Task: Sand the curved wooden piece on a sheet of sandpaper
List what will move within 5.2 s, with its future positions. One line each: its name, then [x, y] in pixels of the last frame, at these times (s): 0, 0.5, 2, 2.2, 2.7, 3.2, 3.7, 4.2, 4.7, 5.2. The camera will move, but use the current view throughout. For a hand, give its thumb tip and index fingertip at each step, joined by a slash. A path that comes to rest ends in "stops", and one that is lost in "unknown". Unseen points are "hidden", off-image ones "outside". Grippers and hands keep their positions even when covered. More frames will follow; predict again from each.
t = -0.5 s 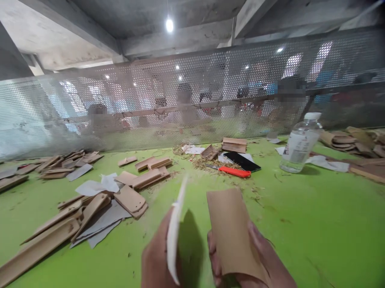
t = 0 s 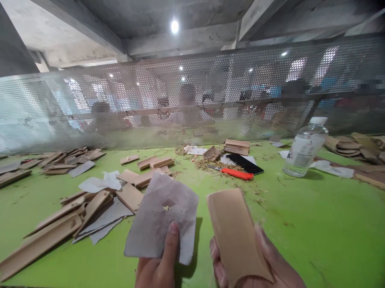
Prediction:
curved wooden piece: hidden [244, 231] [217, 221] [218, 209] [216, 206] [215, 210] [217, 206] [217, 201] [228, 175] [234, 164]
gray sandpaper sheet with a small tear: [179, 225] [180, 220] [184, 205] stops
gray sandpaper sheet with printed back: hidden hidden hidden hidden hidden [135, 211] [113, 222] [146, 163] [183, 180] [211, 185]

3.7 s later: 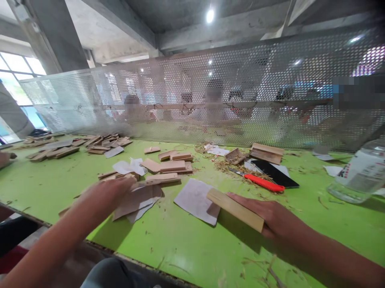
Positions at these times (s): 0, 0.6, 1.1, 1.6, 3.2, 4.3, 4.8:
curved wooden piece: [235, 210] [236, 205] [253, 180] [263, 170] hidden [249, 237] [255, 235]
gray sandpaper sheet with printed back: [137, 201] [171, 155] [202, 176] [232, 187] [229, 190] [213, 214] [213, 214]
left hand: [127, 185]/[130, 188] [155, 162]/[157, 158] [193, 186]/[193, 179] [210, 182]/[209, 189] [209, 176]/[218, 181] [225, 246]/[222, 193] [221, 247]/[222, 195]
right hand: [248, 215]/[225, 193] [255, 210]/[230, 188] [256, 184]/[246, 169] [268, 178]/[258, 160] unknown

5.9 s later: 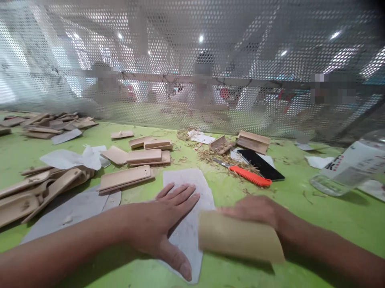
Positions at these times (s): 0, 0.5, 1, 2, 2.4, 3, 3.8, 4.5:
curved wooden piece: [239, 237] [236, 234] [243, 267] [255, 191] [252, 194] [232, 236] [228, 220] [225, 219]
left hand: [191, 287]/[199, 195] outside/[198, 195] outside/[197, 194] outside/[198, 195] [189, 287]/[198, 195] [195, 285]/[199, 196] [194, 282]/[196, 193] [192, 278]/[197, 193]
right hand: [237, 228]/[213, 214] [237, 231]/[214, 216] [240, 233]/[216, 219] [251, 194]/[268, 219] [249, 197]/[268, 225] [236, 252]/[209, 217] [242, 213]/[217, 195] [230, 201]/[227, 179]

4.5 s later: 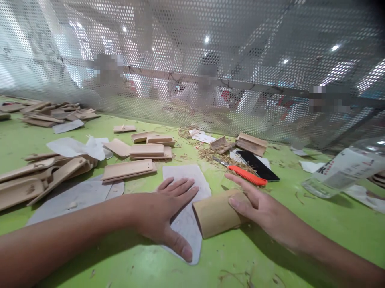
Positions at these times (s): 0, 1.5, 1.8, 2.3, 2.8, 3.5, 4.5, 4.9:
curved wooden piece: [223, 213] [228, 214] [228, 214] [229, 218] [231, 217] [223, 220] [225, 214] [226, 210]
gray sandpaper sheet with printed back: [185, 223] [190, 209] [191, 205] [194, 205] [196, 204] [195, 204] [195, 203] [196, 200]
left hand: [191, 263]/[198, 188] [186, 232]/[191, 218] [177, 225]/[190, 219] [183, 211]/[188, 213] [185, 207]/[190, 212] [185, 209]/[192, 209] [185, 205]/[194, 204] [184, 203]/[188, 204]
right hand: [229, 195]/[226, 176] [229, 191]/[224, 195] [229, 192]/[224, 196] [226, 190]/[226, 200] [225, 191]/[229, 200] [222, 193]/[222, 202] [222, 191]/[225, 201] [221, 187]/[223, 198]

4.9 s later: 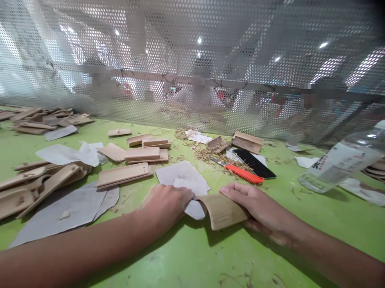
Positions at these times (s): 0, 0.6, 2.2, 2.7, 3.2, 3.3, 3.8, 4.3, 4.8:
curved wooden piece: [224, 210] [238, 191] [243, 187] [244, 207] [243, 205] [244, 207] [231, 193] [221, 212] [218, 230]
gray sandpaper sheet with printed back: [192, 202] [209, 231] [212, 246] [212, 245] [213, 243] [214, 242] [193, 204] [189, 208] [189, 206]
left hand: [182, 205]/[186, 207] [204, 242]/[215, 189] [204, 244]/[187, 210] [205, 254]/[184, 226] [200, 270]/[194, 223] [200, 272]/[193, 221] [187, 188]/[181, 186] [199, 232]/[193, 178] [195, 234]/[194, 179]
right hand: [218, 187]/[220, 198] [232, 176]/[234, 190] [236, 197]/[260, 241] [229, 216]/[242, 236] [236, 212]/[245, 231] [235, 216]/[244, 232] [233, 206]/[218, 186] [229, 218]/[211, 198] [225, 222]/[207, 198]

